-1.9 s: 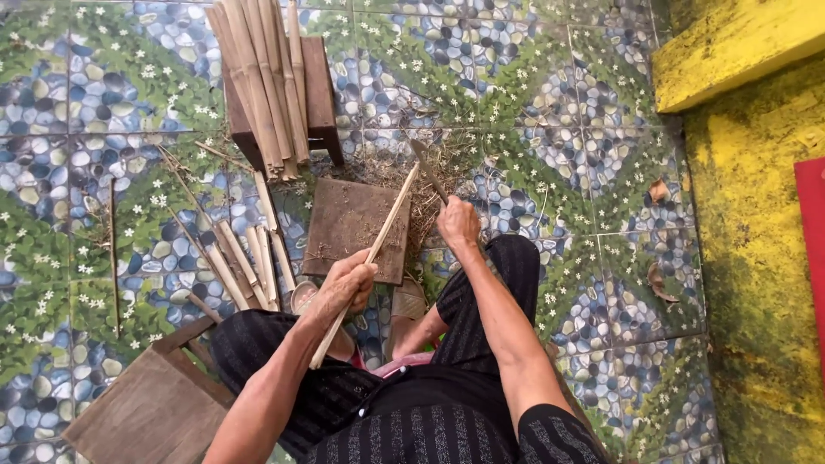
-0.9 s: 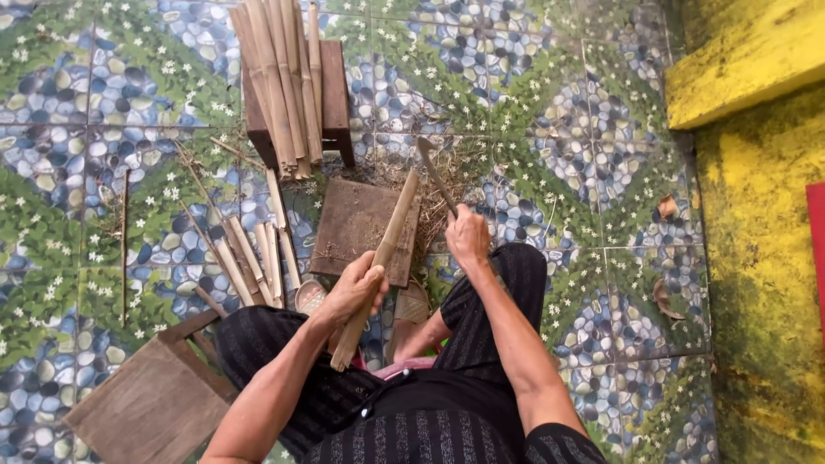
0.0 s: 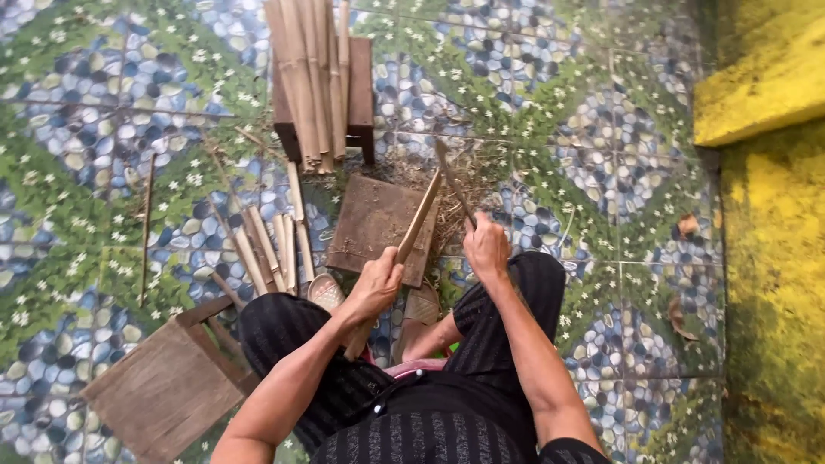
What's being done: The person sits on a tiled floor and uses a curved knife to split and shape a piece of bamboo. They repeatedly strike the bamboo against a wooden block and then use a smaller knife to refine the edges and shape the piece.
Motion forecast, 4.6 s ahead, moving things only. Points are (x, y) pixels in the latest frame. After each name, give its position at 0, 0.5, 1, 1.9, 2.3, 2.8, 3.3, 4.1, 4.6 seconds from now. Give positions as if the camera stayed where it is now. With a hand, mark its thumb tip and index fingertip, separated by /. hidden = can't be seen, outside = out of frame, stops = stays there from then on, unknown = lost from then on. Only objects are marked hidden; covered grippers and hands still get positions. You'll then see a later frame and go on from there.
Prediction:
split bamboo strip: (398, 260) (400, 260) (407, 257) (396, 255) (390, 269) (390, 253) (386, 258) (402, 244) (356, 226)
long-handled curved knife: (464, 206) (451, 225) (439, 246) (449, 248) (455, 211) (418, 262) (451, 218) (495, 204) (454, 224)
left hand: (399, 266)/(401, 258) (398, 273)/(403, 260) (409, 259)/(414, 258) (400, 255)/(404, 254) (395, 270)/(402, 269) (393, 254)/(401, 259) (390, 257)/(399, 253) (398, 259)/(403, 250) (383, 241)/(377, 230)
right hand: (470, 222)/(471, 225) (459, 240)/(460, 234) (444, 253)/(445, 262) (436, 243)/(441, 248) (452, 219)/(451, 218) (421, 271)/(422, 264) (455, 228)/(450, 238) (477, 219)/(480, 227) (443, 241)/(440, 248)

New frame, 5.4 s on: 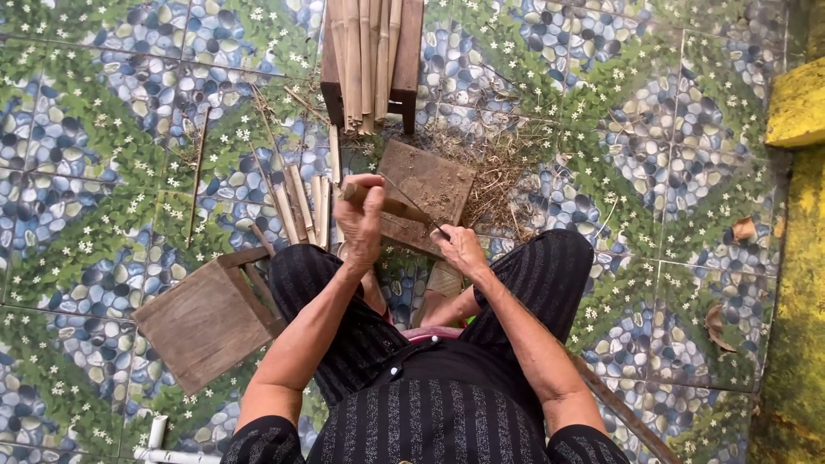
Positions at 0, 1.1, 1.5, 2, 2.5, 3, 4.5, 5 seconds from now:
split bamboo strip: (376, 202) (398, 253) (402, 260) (399, 262) (384, 259) (394, 252) (395, 232) (400, 214)
long-handled curved knife: (432, 223) (418, 248) (423, 252) (421, 253) (409, 256) (403, 267) (422, 244) (433, 230)
left hand: (379, 186)/(383, 182) (366, 264)/(378, 253) (373, 283)/(392, 278) (371, 286)/(388, 280) (335, 273)/(358, 271) (353, 271)/(375, 269) (380, 232)/(400, 245) (376, 207)/(401, 222)
right hand: (435, 239)/(433, 239) (426, 256)/(432, 270) (430, 266)/(432, 278) (428, 266)/(430, 281) (418, 271)/(421, 285) (414, 280)/(417, 288) (433, 252)/(424, 263) (440, 237)/(429, 246)

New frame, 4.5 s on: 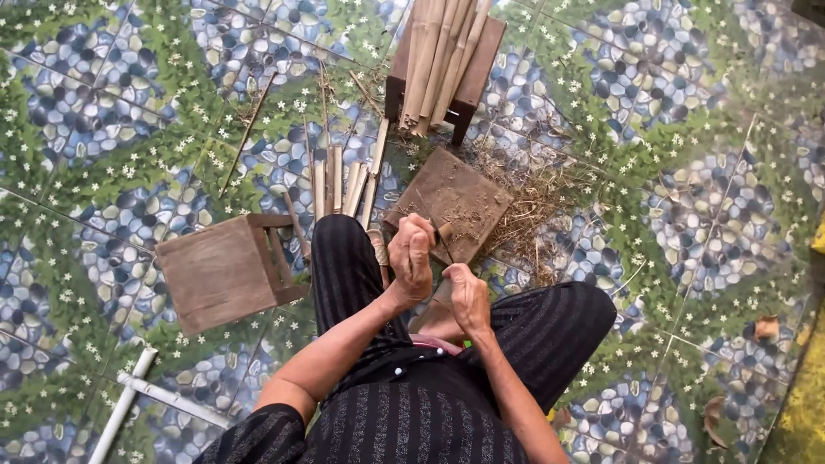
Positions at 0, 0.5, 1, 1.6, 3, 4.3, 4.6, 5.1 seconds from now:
split bamboo strip: (429, 236) (438, 220) (441, 232) (425, 238) (431, 235) (425, 235) (423, 236) (430, 236)
long-handled curved knife: (446, 254) (460, 244) (454, 244) (439, 249) (446, 242) (441, 252) (438, 252) (434, 252)
left hand: (415, 232)/(430, 250) (419, 207)/(437, 228) (414, 232)/(426, 247) (392, 236)/(410, 242) (411, 228)/(409, 251) (403, 223)/(405, 241) (397, 226)/(402, 242) (406, 227)/(406, 248)
right hand: (455, 265)/(442, 273) (466, 253)/(452, 258) (459, 257)/(445, 265) (444, 263)/(436, 268) (454, 260)/(440, 263) (449, 269)/(438, 272) stops

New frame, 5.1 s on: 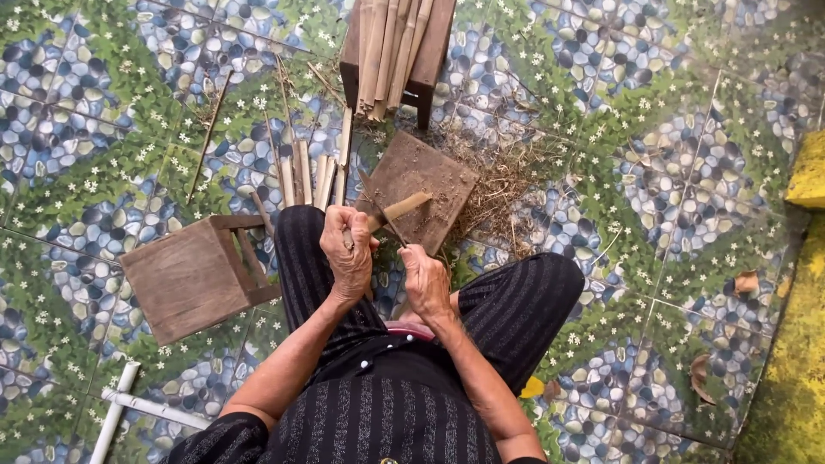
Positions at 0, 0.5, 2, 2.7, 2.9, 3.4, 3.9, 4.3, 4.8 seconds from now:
split bamboo strip: (383, 217) (379, 216) (384, 205) (379, 201) (379, 200) (378, 200) (380, 202) (383, 204) (387, 208)
long-handled curved knife: (397, 235) (401, 235) (417, 235) (424, 229) (412, 235) (407, 238) (421, 228) stops
left hand: (356, 209)/(360, 231) (359, 208)/(357, 222) (376, 209)/(359, 206) (365, 200)/(349, 203) (366, 197)/(350, 201) (365, 197)/(349, 204) (369, 202)/(353, 207) (375, 205)/(359, 208) (383, 212)/(365, 213)
right hand: (407, 252)/(399, 253) (406, 251)/(402, 255) (422, 261)/(422, 248) (425, 250)/(426, 242) (417, 259)/(416, 247) (418, 264)/(416, 247) (429, 252)/(424, 241) stops

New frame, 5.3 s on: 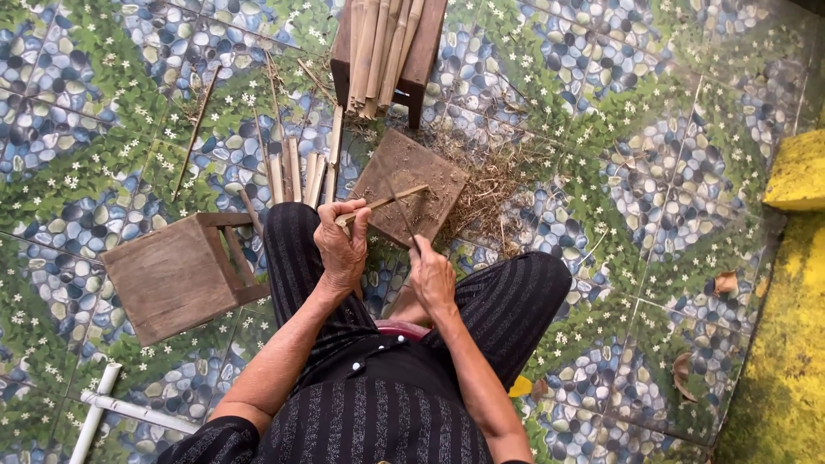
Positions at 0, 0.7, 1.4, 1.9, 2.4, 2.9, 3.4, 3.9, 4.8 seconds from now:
split bamboo strip: (376, 205) (382, 214) (401, 199) (407, 208) (395, 220) (368, 207) (373, 215) (371, 213) (379, 213)
long-handled curved knife: (409, 229) (419, 225) (435, 216) (445, 208) (488, 202) (396, 232) (404, 225) (426, 211) (408, 215)
left hand: (369, 208)/(352, 210) (389, 221)/(385, 210) (402, 221)/(404, 213) (405, 236)/(407, 227) (391, 247)/(391, 239) (360, 204)/(364, 197) (359, 214)/(365, 206) (356, 213)/(363, 205) (356, 218)/(360, 216)
right hand: (411, 253)/(408, 244) (418, 245)/(418, 238) (437, 234)/(434, 224) (444, 229)/(445, 216) (480, 215)/(482, 210) (395, 245)/(401, 231) (408, 242)/(411, 232) (428, 230)/(429, 223) (413, 229)/(415, 221)

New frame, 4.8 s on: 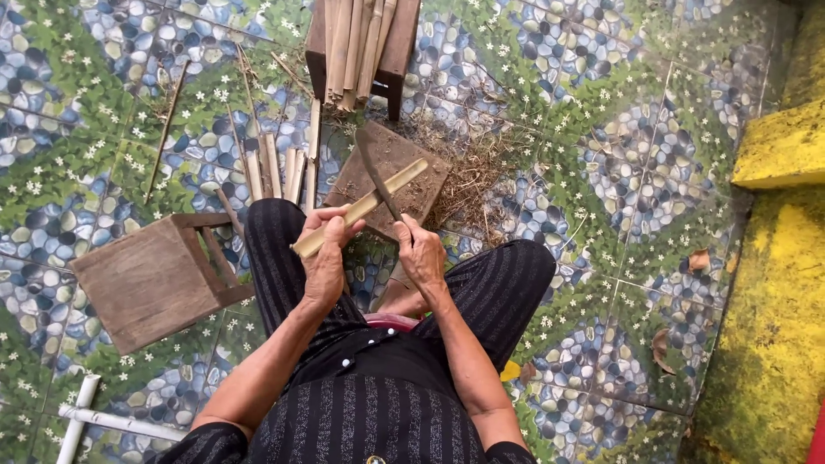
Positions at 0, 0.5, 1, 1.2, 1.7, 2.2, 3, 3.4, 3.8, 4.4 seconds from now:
long-handled curved knife: (392, 209) (385, 224) (379, 226) (389, 218) (380, 228) (389, 226) (390, 220) (389, 223) (383, 230) (389, 224)
left hand: (339, 213)/(343, 210) (345, 208)/(345, 205) (330, 207)/(351, 224) (325, 202)/(349, 224) (322, 200)/(346, 224) (318, 193)/(343, 213) (315, 187)/(337, 217) (320, 187)/(346, 211) (322, 182)/(349, 212) (330, 183)/(349, 201)
right hand: (397, 222)/(399, 214) (375, 232)/(383, 222) (383, 244)/(379, 232) (391, 235)/(385, 226) (388, 249)/(382, 236) (392, 244)/(384, 236) (396, 239)/(391, 230) (394, 243)/(389, 234) stops

